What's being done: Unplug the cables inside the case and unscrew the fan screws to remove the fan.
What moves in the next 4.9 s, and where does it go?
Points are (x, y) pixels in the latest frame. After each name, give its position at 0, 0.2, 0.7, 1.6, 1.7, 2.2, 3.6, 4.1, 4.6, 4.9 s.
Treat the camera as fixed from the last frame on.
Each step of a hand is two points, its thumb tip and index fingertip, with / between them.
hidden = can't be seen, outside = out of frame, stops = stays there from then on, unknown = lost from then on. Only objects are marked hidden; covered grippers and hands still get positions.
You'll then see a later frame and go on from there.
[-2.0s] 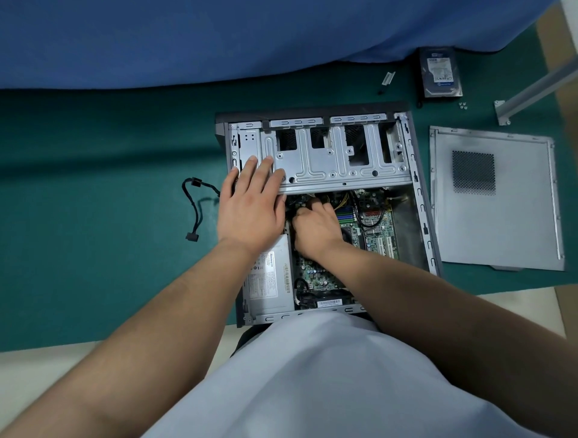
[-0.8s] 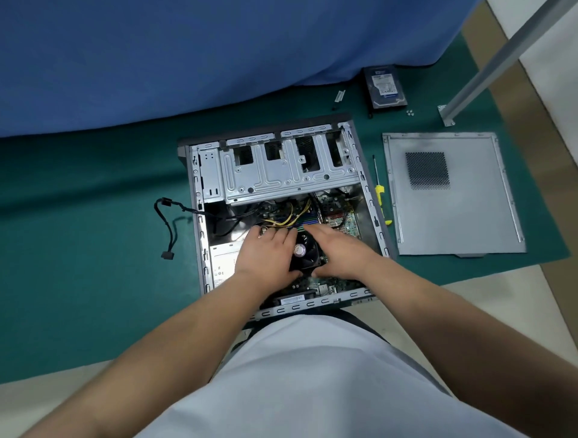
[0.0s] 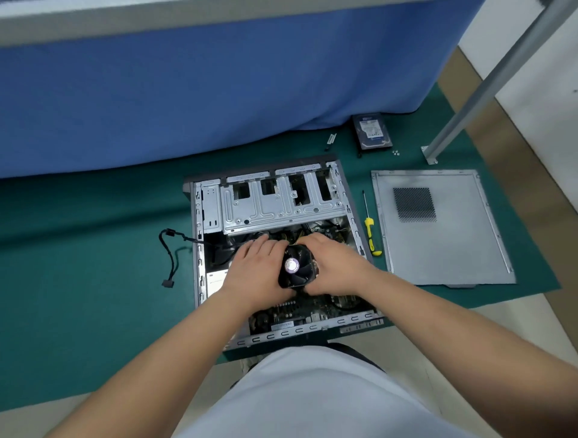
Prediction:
CPU cooler with black fan and metal heatsink: (297, 267) (309, 243) (273, 154) (269, 173) (271, 175) (279, 188) (302, 212) (316, 202) (332, 194) (339, 177)
left hand: (298, 288)/(288, 238) (315, 269)/(304, 221) (281, 151)/(262, 162) (274, 167)/(269, 176) (278, 169)/(273, 177) (293, 187)/(278, 194) (319, 240)/(295, 198) (341, 218)/(315, 186) (325, 192)/(325, 171) (328, 179)/(323, 165)
right hand: (306, 289)/(295, 249) (316, 265)/(299, 218) (303, 212)/(306, 191) (277, 239)/(276, 241) (270, 242)/(268, 245) (310, 193)/(304, 196) (320, 201)/(332, 206) (334, 202)/(324, 213) (350, 183)/(346, 193) (370, 144)/(363, 160)

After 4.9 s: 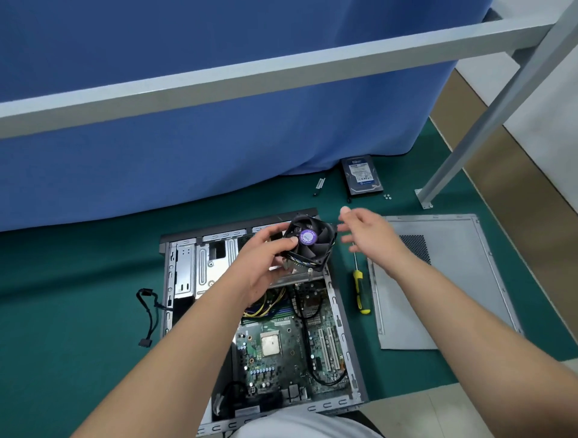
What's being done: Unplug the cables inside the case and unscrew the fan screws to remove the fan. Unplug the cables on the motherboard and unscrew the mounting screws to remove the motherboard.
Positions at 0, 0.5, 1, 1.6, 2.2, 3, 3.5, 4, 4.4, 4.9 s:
CPU cooler with black fan and metal heatsink: (309, 244) (327, 221) (365, 187) (361, 168) (360, 169) (367, 167) stops
left hand: (297, 246)/(293, 230) (328, 203)/(314, 195) (292, 215)/(280, 207) (296, 222)/(283, 212) (296, 222)/(283, 212) (271, 260)/(270, 233) (232, 322)/(229, 287) (233, 320)/(231, 286) (229, 318)/(231, 286) (227, 318)/(231, 286)
right hand: (341, 209)/(337, 222) (324, 233)/(340, 214) (352, 186)/(374, 181) (349, 166)/(370, 153) (347, 165)/(372, 154) (316, 305)/(321, 272) (312, 335)/(308, 321) (307, 371)/(304, 373) (305, 368)/(301, 368) (308, 369)/(297, 369)

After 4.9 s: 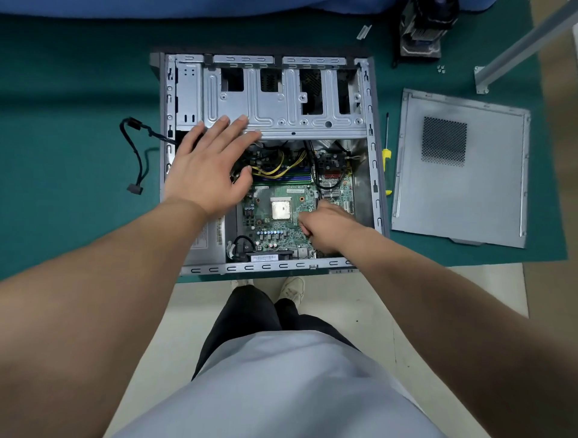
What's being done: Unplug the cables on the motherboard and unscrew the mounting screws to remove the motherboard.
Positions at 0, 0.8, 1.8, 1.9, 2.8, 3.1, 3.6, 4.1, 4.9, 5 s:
multicolored cable with white plug: hidden hidden hidden hidden (291, 249) (277, 249) (272, 248) (274, 245) (277, 252) (277, 250)
right hand: (321, 236)/(310, 234) (325, 236)/(313, 233) (316, 225)/(306, 212) (318, 231)/(309, 213) (298, 254)/(290, 245) (285, 255)/(276, 249) (275, 248)/(265, 246) (276, 246)/(268, 244) (280, 253)/(271, 245) (280, 246)/(273, 240)

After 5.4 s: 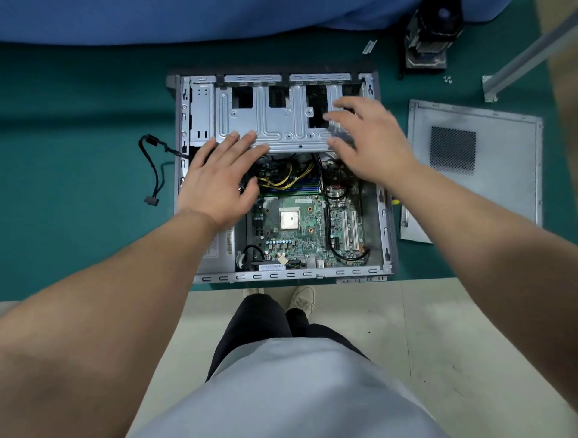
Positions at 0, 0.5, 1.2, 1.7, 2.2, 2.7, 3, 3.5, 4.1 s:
left hand: (252, 175)/(260, 141) (252, 177)/(260, 143) (346, 236)/(348, 234) (342, 253)/(351, 242) (343, 245)/(350, 245) (350, 241)/(352, 243) (344, 244)/(348, 241) (351, 233)/(348, 239) (325, 203)/(326, 202)
right hand: (329, 140)/(326, 116) (316, 132)/(308, 102) (314, 129)/(307, 98) (316, 129)/(311, 98) (316, 129)/(313, 97) (315, 129)/(312, 97) (315, 129)/(311, 98) (315, 130)/(311, 100) (319, 124)/(321, 98)

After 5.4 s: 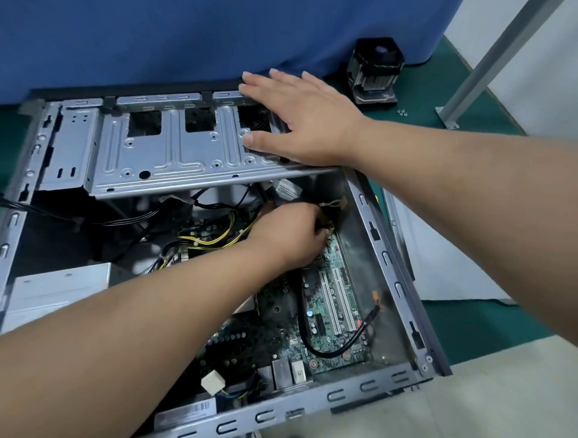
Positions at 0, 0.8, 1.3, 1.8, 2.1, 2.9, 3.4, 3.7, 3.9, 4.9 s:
black cable with gray label: (288, 190) (288, 190) (288, 190) (288, 190) (288, 190) (288, 190) (274, 183) stops
left hand: (325, 227)/(318, 226) (325, 218)/(320, 222) (326, 216)/(321, 218) (328, 216)/(322, 219) (328, 218)/(323, 218) (334, 240)/(322, 240) (304, 209)/(316, 197) (309, 208)/(315, 197) stops

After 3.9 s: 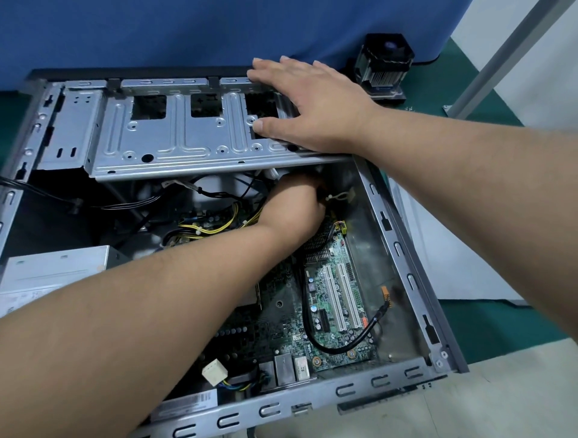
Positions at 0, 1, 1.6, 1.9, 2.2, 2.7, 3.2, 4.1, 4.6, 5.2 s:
black cable with gray label: (281, 173) (281, 175) (279, 177) (277, 179) (279, 176) (277, 181) (278, 200) (272, 184) (265, 183) (261, 175)
left hand: (315, 198)/(321, 189) (316, 200)/(324, 189) (316, 200)/(321, 190) (318, 201)/(321, 192) (317, 198)/(321, 189) (314, 221)/(321, 191) (169, 168)/(194, 157) (170, 184)/(166, 185) (168, 215)/(161, 209) (211, 205)/(195, 199)
right hand: (256, 120)/(252, 70) (254, 121)/(251, 71) (253, 121)/(251, 72) (253, 123)/(250, 73) (253, 122)/(250, 73) (253, 123)/(251, 72) (253, 122)/(251, 72) (259, 235)/(246, 213) (265, 239)/(255, 232) (255, 213)/(268, 224)

